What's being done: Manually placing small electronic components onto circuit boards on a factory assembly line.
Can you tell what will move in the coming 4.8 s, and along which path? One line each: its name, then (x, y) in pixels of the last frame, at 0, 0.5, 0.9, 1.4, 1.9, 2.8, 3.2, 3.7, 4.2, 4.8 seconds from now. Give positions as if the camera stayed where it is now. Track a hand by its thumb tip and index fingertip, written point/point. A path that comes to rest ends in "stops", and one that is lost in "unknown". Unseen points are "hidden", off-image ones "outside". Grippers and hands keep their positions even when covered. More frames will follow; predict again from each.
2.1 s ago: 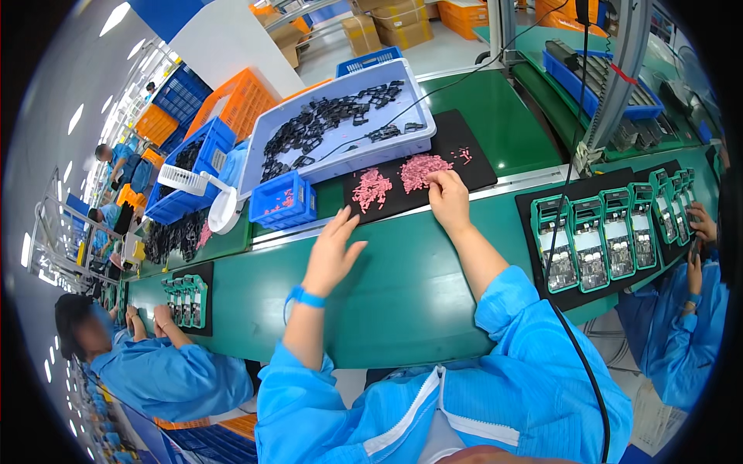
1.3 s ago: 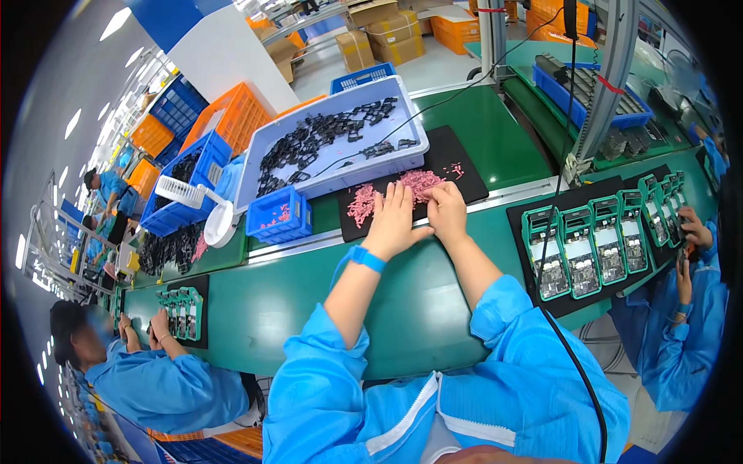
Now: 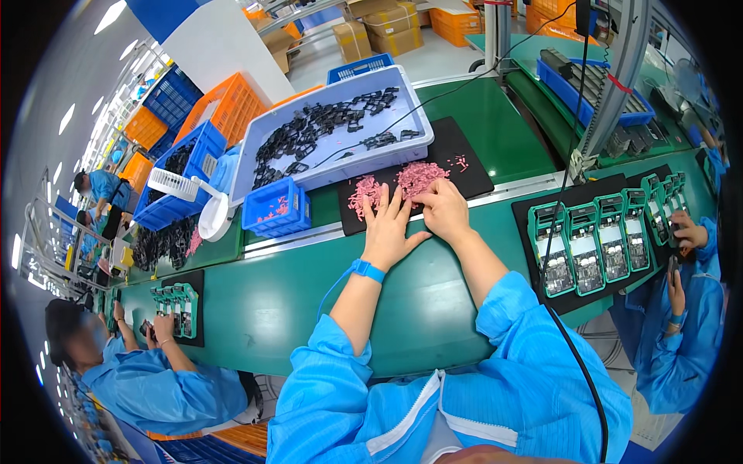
left hand: (426, 235)/(409, 198) (422, 228)/(409, 199) (415, 221)/(413, 208) (413, 215)/(411, 211) (413, 233)/(409, 230) unknown
right hand: (429, 203)/(418, 199) (435, 200)/(426, 197) (434, 201)/(427, 200) (434, 202)/(430, 201) (428, 203)/(430, 201) (446, 233)/(449, 233) (445, 235)/(446, 235) (445, 236)/(446, 235) (442, 229)/(439, 232) (427, 234)/(425, 241)

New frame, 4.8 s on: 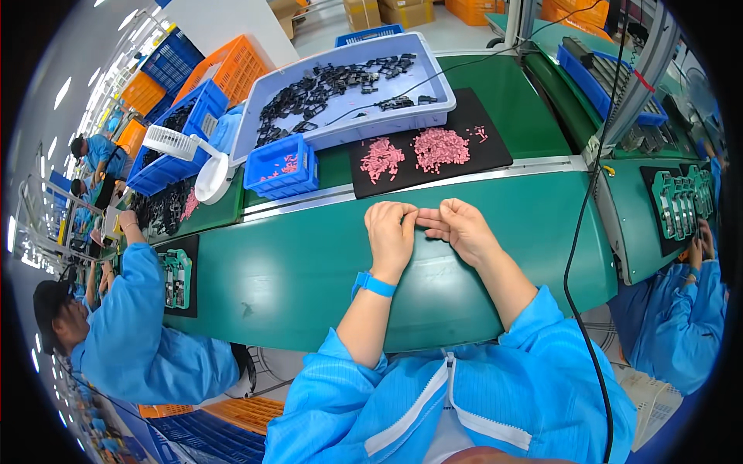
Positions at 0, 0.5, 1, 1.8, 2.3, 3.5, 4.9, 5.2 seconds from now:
black tray with four green phone housings: (176, 277) (176, 277) (176, 277) (176, 277) (176, 277) (273, 265) (348, 296) (348, 296)
left hand: (415, 212)/(412, 213) (414, 215)/(410, 216) (411, 217)/(409, 217) (281, 293)/(279, 293) (287, 304)/(286, 305) (222, 273)/(223, 272) (298, 398)/(298, 396) (210, 360)/(204, 360)
right hand: (443, 203)/(440, 211) (439, 207)/(436, 213) (436, 206)/(433, 210) (480, 189)/(483, 190) unknown

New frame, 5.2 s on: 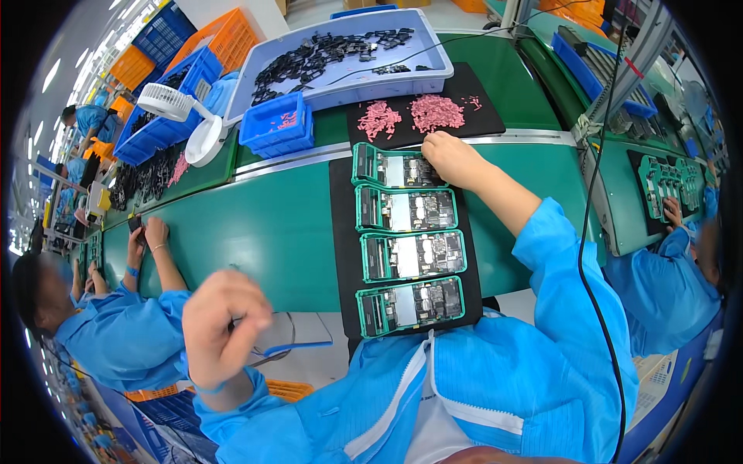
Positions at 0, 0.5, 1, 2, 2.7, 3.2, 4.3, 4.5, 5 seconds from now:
left hand: (274, 314)/(266, 314) (431, 197)/(428, 192) (430, 195)/(427, 194) (389, 192)/(387, 185) (454, 170)/(449, 167) (448, 172)/(445, 169) (380, 135)/(372, 135) (380, 133)/(372, 132) (385, 136)/(379, 136)
right hand: (437, 160)/(431, 155) (450, 167)/(437, 159) (453, 170)/(442, 159) (404, 134)/(405, 131) (452, 187)/(458, 184) stops

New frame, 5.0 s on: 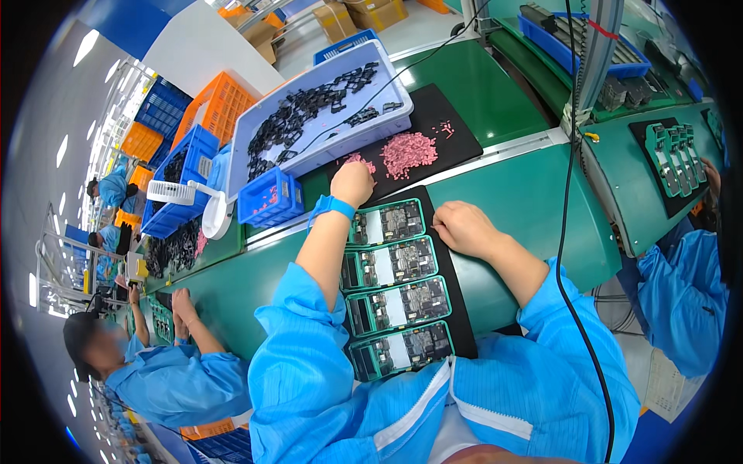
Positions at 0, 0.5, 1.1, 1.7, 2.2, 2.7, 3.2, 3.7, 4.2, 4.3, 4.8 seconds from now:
black tray with four green phone housings: (398, 285) (398, 285) (398, 285) (398, 285) (398, 285) (398, 285) (408, 274) (421, 269) (527, 238) (544, 230) (489, 248)
left hand: (369, 182)/(364, 183) (396, 242)/(393, 239) (412, 258)/(408, 256) (411, 269)/(415, 264) (410, 273)/(419, 263) (386, 265)/(396, 253) (312, 256)/(313, 254) (306, 261)/(306, 258) (257, 274)/(257, 270) (258, 273)/(258, 269) (251, 301)/(251, 294)
right hand: (439, 227)/(441, 225) (440, 221)/(443, 219) (440, 217)/(443, 215) (412, 208)/(413, 206) (416, 215)/(418, 214) (433, 221)/(411, 220) (431, 181)/(440, 187) (486, 187)/(478, 186) (613, 299)/(607, 286) (625, 287)/(616, 279) (467, 273)/(478, 263)

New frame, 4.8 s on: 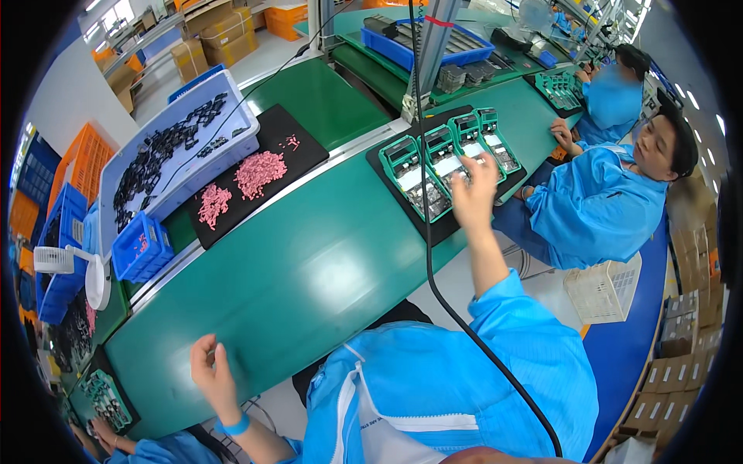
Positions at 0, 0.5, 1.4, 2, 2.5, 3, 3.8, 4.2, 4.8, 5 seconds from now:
black mat with piles of pink components: (255, 174) (255, 174) (255, 174) (255, 174) (255, 174) (255, 174) (273, 169) stops
left hand: (215, 347)/(210, 338) (220, 445)/(202, 415) (278, 185)/(278, 185) (285, 220)/(282, 223) (295, 273)/(293, 275) (295, 266)/(293, 269) (245, 226)/(243, 228) (246, 225)/(243, 225) (379, 229)/(382, 219) (512, 272)/(519, 251)
right hand: (456, 177)/(464, 161) (288, 211)/(286, 207) (294, 181)/(296, 179) (293, 178)/(296, 176) (319, 205)/(322, 204) (319, 203)/(322, 200) (344, 150)/(346, 149) (345, 161)/(344, 158) (335, 207)/(334, 203) (333, 204)/(333, 202)

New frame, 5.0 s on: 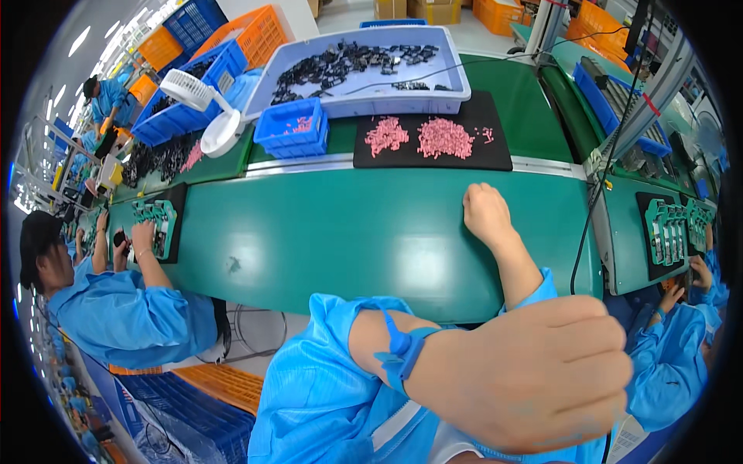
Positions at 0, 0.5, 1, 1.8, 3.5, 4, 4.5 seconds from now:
left hand: (570, 403)/(590, 391) (533, 418)/(560, 406) (419, 196)/(416, 196) (423, 202)/(420, 202) stops
right hand: (471, 203)/(471, 201) (471, 207)/(469, 203) (441, 202)/(441, 201) (435, 208)/(438, 203) unknown

